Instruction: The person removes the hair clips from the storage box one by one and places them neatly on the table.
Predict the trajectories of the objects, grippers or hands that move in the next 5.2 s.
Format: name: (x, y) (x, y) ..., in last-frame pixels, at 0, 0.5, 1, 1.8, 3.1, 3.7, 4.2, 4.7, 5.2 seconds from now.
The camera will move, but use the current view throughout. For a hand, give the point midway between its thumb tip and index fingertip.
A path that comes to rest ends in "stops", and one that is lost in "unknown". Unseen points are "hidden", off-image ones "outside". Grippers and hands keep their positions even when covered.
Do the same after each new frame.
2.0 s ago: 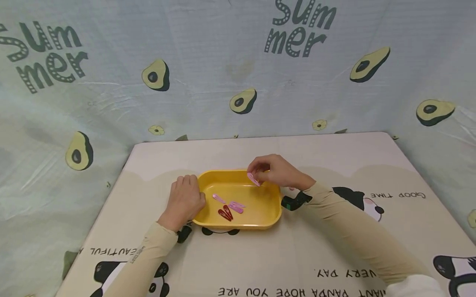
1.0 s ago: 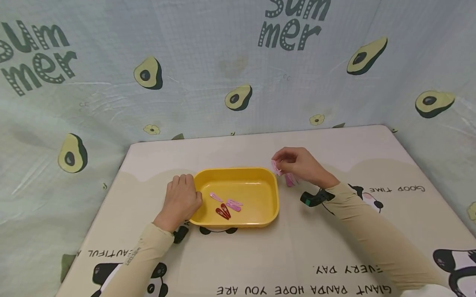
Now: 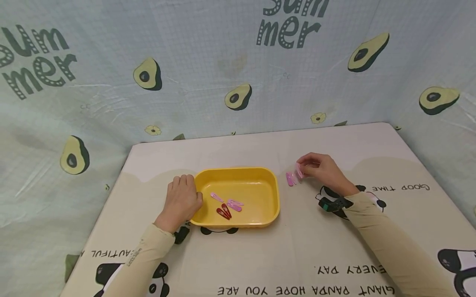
right hand: (296, 166) (301, 169) (301, 170) (299, 170) (287, 158) (258, 159) (237, 166) (225, 174) (222, 180)

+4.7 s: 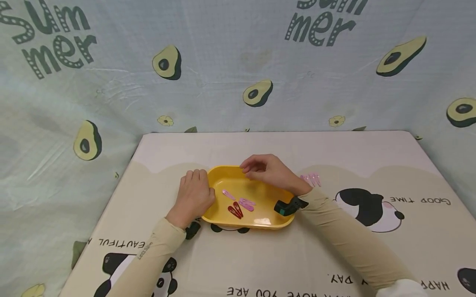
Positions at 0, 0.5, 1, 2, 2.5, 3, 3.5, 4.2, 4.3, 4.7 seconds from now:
right hand: (241, 172) (238, 178) (239, 188) (242, 200) (243, 203) (244, 201) (243, 200) (244, 199) (243, 199) (240, 195)

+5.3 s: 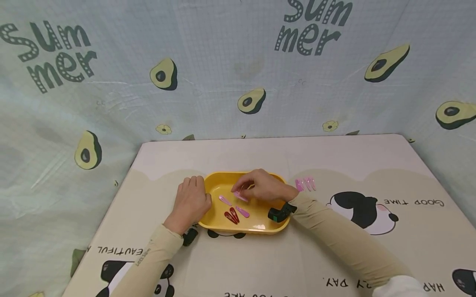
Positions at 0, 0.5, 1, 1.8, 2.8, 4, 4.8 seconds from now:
light pink hair clip: (241, 196) (246, 192) (256, 187) (281, 177) (310, 174) (321, 182) (319, 181)
right hand: (234, 194) (240, 189) (249, 184) (275, 172) (304, 169) (317, 179) (315, 178)

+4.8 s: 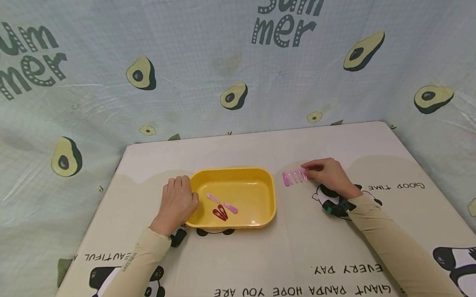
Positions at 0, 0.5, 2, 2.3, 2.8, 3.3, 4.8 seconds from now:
right hand: (301, 170) (302, 169) (256, 160) (241, 163) (223, 170) (217, 180) (221, 203)

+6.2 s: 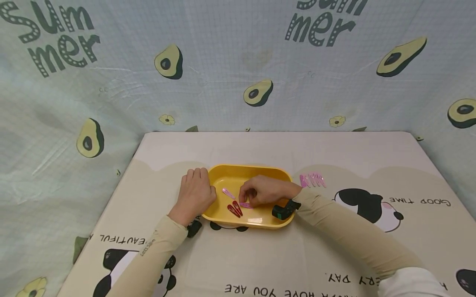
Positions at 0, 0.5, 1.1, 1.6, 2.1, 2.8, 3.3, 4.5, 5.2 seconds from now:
bright pink hair clip: (246, 205) (246, 202) (245, 199) (244, 193) (250, 185) (259, 178) (267, 174) (300, 167) (318, 169)
right hand: (243, 205) (243, 202) (242, 198) (241, 191) (246, 183) (255, 177) (263, 173) (297, 164) (314, 167)

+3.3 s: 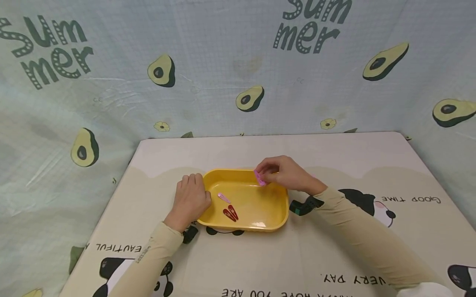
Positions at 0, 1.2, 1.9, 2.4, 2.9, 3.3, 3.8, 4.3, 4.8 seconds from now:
bright pink hair clip: (260, 177) (292, 169) (310, 171) (318, 176) (321, 180) (322, 182) stops
right hand: (256, 176) (289, 167) (306, 169) (315, 173) (318, 178) stops

